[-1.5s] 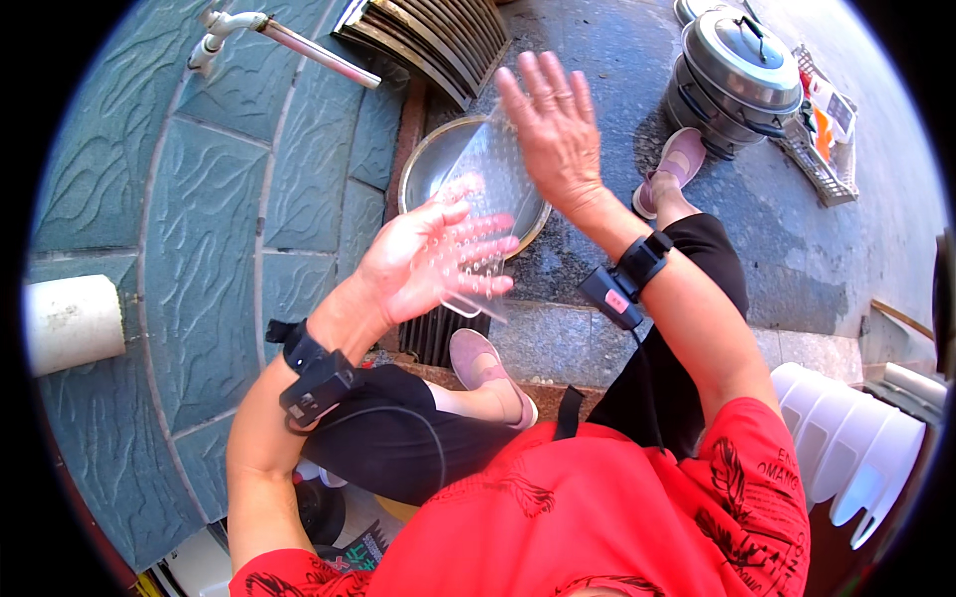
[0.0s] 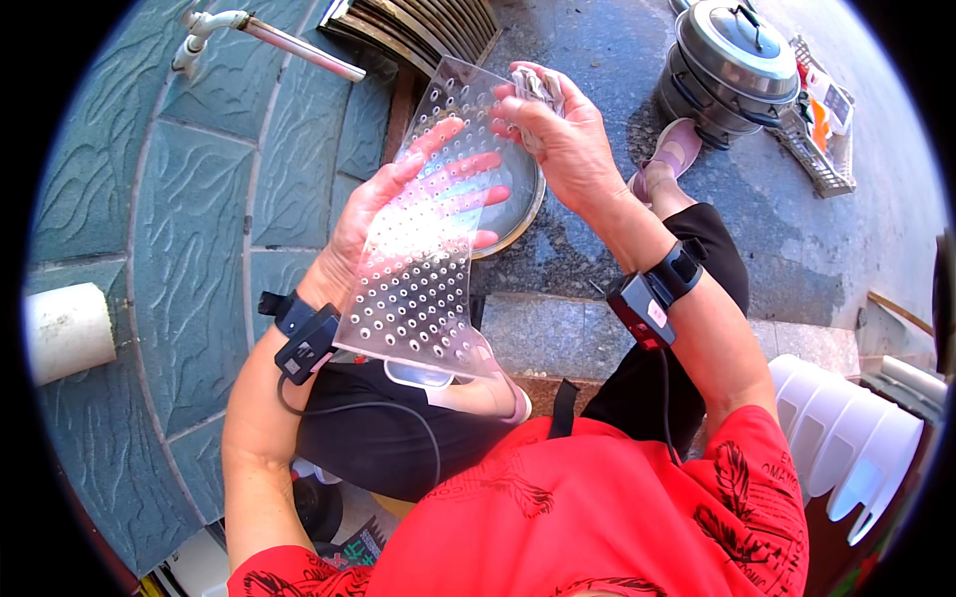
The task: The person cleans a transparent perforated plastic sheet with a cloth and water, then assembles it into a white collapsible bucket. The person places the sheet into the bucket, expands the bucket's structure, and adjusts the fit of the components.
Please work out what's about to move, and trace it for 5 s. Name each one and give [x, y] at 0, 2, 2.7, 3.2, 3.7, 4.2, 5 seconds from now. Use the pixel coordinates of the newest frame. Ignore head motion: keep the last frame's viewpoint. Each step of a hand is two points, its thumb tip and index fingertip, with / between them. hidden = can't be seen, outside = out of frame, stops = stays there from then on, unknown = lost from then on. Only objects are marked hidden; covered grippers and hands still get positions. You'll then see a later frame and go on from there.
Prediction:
transparent perforated plastic sheet: [426, 224] [444, 199] [393, 166] [434, 184] [453, 190] [444, 170] [381, 179]
small grey-white cloth: [535, 99] [493, 155] [488, 177] [560, 109] [563, 105] [558, 97] [573, 217]
left hand: [417, 153]/[466, 131] [423, 143]/[444, 101] [364, 115]/[374, 73] [431, 176]/[433, 170] [454, 211]/[454, 209] [414, 162]/[412, 155] [357, 140]/[345, 81]
right hand: [518, 88]/[514, 78] [486, 142]/[473, 152] [484, 168]/[472, 170] [549, 94]/[535, 80] [558, 82]/[536, 71] [549, 77]/[532, 71] [564, 222]/[556, 213]

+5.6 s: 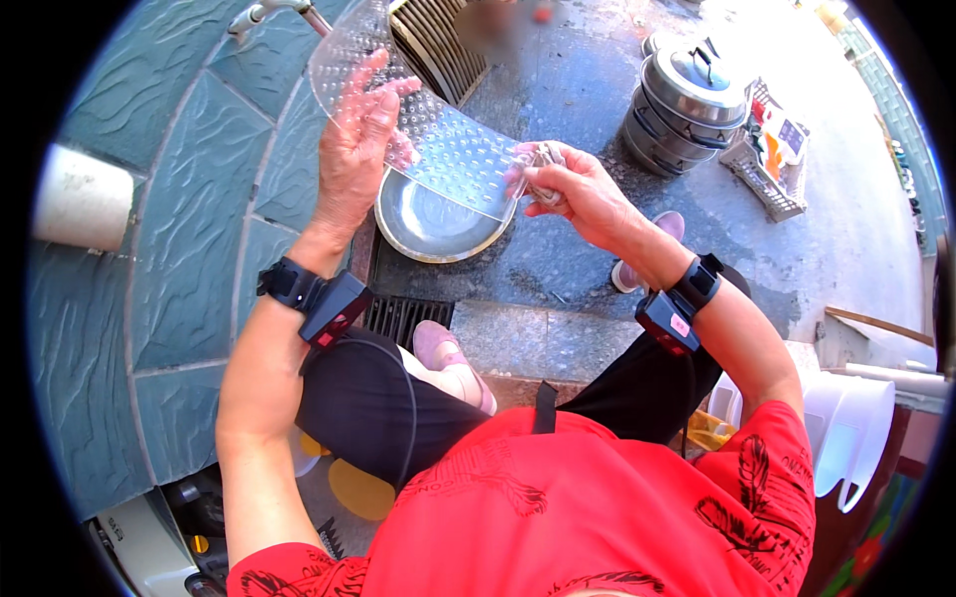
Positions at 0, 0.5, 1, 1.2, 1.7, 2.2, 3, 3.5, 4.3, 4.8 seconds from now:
transparent perforated plastic sheet: [415, 127] [425, 141] [440, 161] [440, 160] [449, 162] [455, 161] [470, 225] [468, 234] [495, 215] [499, 200]
small grey-white cloth: [545, 172] [556, 196] [566, 229] [565, 227] [566, 234] [579, 173] [511, 145] [521, 137] [564, 138] [565, 162]
left hand: [394, 97]/[386, 57] [420, 112]/[424, 84] [404, 96]/[409, 77] [394, 86]/[405, 72] [410, 76]/[423, 57] [458, 107]/[473, 77] [492, 151]/[507, 124] [495, 144]/[506, 130] [499, 123]/[513, 114] [474, 87]/[490, 77]
right hand: [529, 169]/[516, 156] [534, 177]/[526, 186] [542, 219]/[534, 218] [542, 220]/[534, 218] [547, 224]/[541, 221] [566, 172]/[568, 160] [510, 142]/[508, 111] [530, 125]/[521, 105] [575, 117]/[561, 106] [562, 142]/[548, 139]

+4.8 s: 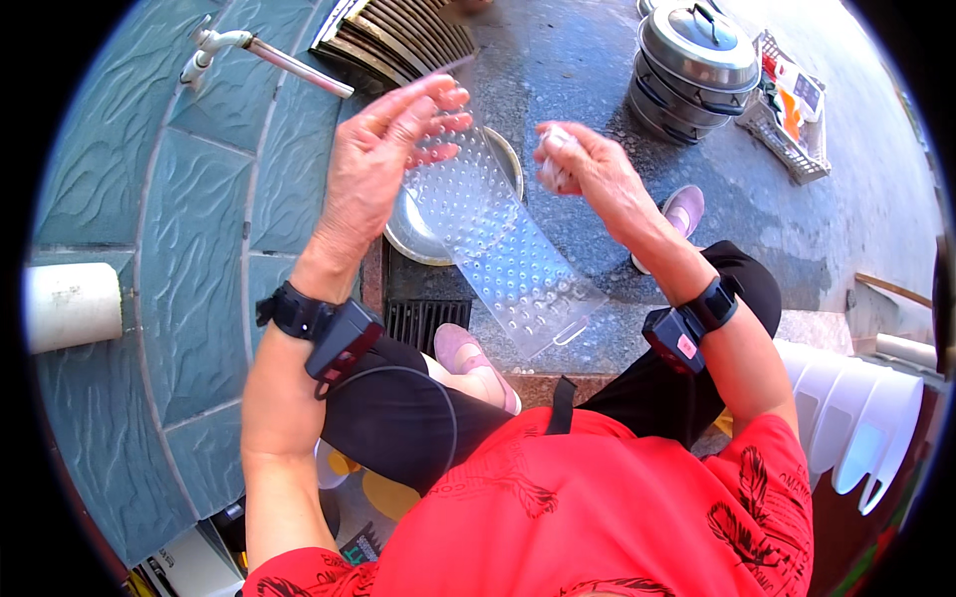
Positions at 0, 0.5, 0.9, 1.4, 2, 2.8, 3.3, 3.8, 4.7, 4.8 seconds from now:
transparent perforated plastic sheet: [481, 224] [495, 209] [512, 158] [438, 106] [420, 106] [510, 166] [505, 186] [505, 218] [504, 242] [504, 242]
small grey-white cloth: [557, 160] [559, 201] [579, 162] [577, 163] [580, 146] [577, 161] [578, 144] [535, 151] [548, 157] [545, 151]
left hand: [428, 101]/[449, 81] [421, 104]/[436, 93] [503, 176]/[510, 181] [423, 111]/[432, 106] [414, 122]/[424, 124] [488, 144]/[495, 127] [487, 152]/[506, 147] [504, 178]/[518, 180] [510, 190]/[519, 199] [508, 190]/[518, 201]
right hand: [550, 138]/[536, 134] [540, 196]/[531, 186] [558, 160]/[553, 146] [582, 135]/[562, 140] [576, 125]/[563, 121] [562, 137]/[549, 137] [569, 125]/[558, 117] [526, 169]/[527, 113] [534, 160]/[537, 163] [532, 160]/[542, 164]

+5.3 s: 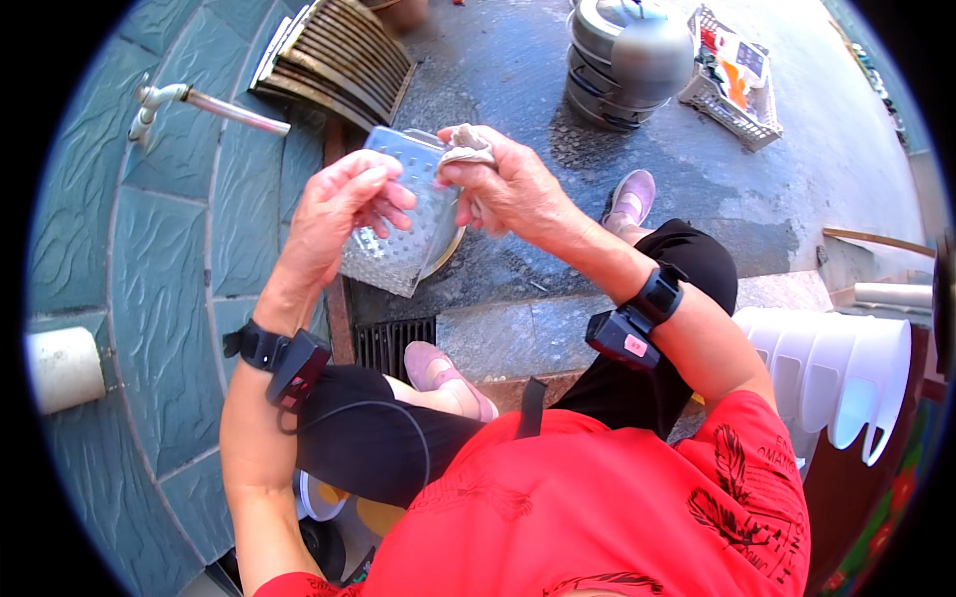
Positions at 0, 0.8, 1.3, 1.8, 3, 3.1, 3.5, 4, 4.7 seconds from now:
transparent perforated plastic sheet: [403, 209] [404, 209] [388, 209] [395, 169] [359, 165] [359, 163] [361, 145] [397, 137] [516, 174]
small grey-white cloth: [465, 151] [473, 213] [462, 205] [491, 199] [462, 289] [474, 285] [427, 244] [431, 265] [431, 265]
left hand: [379, 170]/[396, 174] [410, 231]/[412, 228] [385, 181]/[387, 189] [350, 127]/[362, 130] [302, 135]/[319, 131] [303, 130]/[321, 127] [310, 117]/[326, 112] [350, 105]/[366, 101] [496, 108]/[509, 123]
right hand: [451, 167]/[441, 157] [460, 226]/[466, 208] [453, 219]/[459, 207] [483, 214]/[486, 197] [459, 297]/[465, 289] [471, 292]/[479, 289] [434, 263]/[425, 223] [479, 230]/[490, 199] [541, 238]/[533, 234]

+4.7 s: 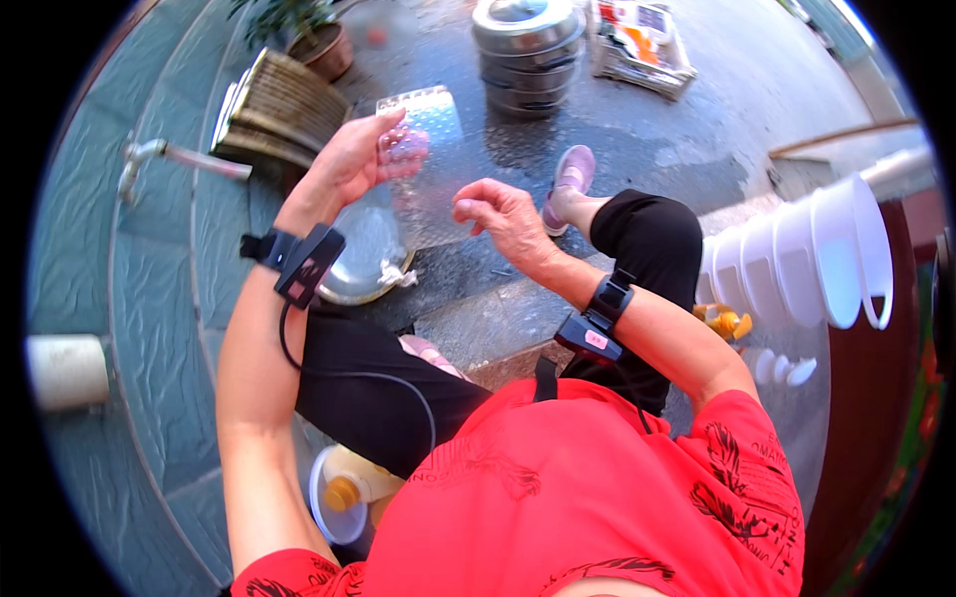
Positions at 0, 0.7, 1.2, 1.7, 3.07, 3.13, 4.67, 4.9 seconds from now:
transparent perforated plastic sheet: [429, 161] [627, 74] [810, 159] [786, 322] [869, 259] [869, 258] [784, 377] [807, 366]
left hand: [399, 114]/[413, 124] [612, 64]/[614, 62] [797, 139]/[794, 131] [773, 308]/[784, 307] [861, 249]/[859, 246] [863, 247]/[860, 244] [803, 368]/[805, 370] [823, 357]/[828, 364]
right hand: [462, 206]/[456, 205] [590, 256]/[581, 242] [679, 350]/[672, 336] [753, 359]/[750, 330] [725, 387]/[722, 372] [724, 386]/[721, 371] [772, 424]/[759, 386] [776, 404]/[767, 365]

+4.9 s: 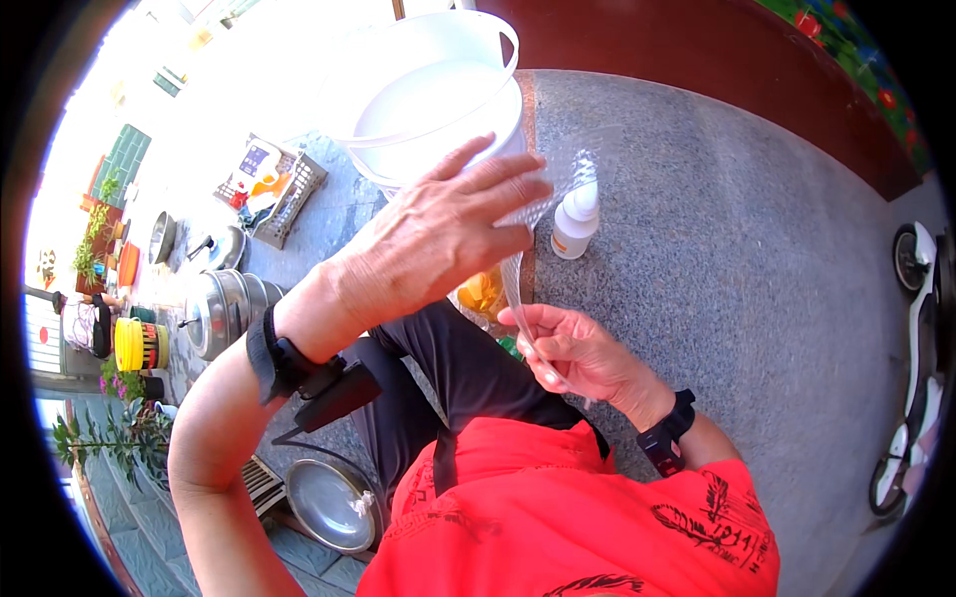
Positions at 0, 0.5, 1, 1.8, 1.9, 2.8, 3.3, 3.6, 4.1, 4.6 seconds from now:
transparent perforated plastic sheet: [515, 269] [517, 293] [563, 262] [571, 207] [564, 201] [572, 179] [514, 34] [484, 4] [439, 26] [439, 26]
white collapsible bucket: [433, 127] [433, 127] [433, 127] [352, 208] [344, 210] [442, 171] [423, 150] [423, 150] [424, 150] [419, 160]
left hand: [498, 253]/[520, 238] [480, 283]/[498, 270] [525, 279]/[540, 256] [321, 119]/[326, 125] [318, 126]/[320, 129] [426, 148]/[444, 133] [362, 98]/[322, 54] [367, 98]/[363, 60] [372, 109]/[381, 99] [381, 116]/[391, 111]
right hand: [540, 341]/[502, 315] [583, 324]/[546, 314] [602, 265]/[582, 241] [641, 199]/[612, 197] [637, 196]/[610, 194] [679, 174]/[643, 175] [603, 8]/[582, 21] [534, 6]/[522, 24] [483, 105]/[473, 97] [446, 128]/[444, 130]

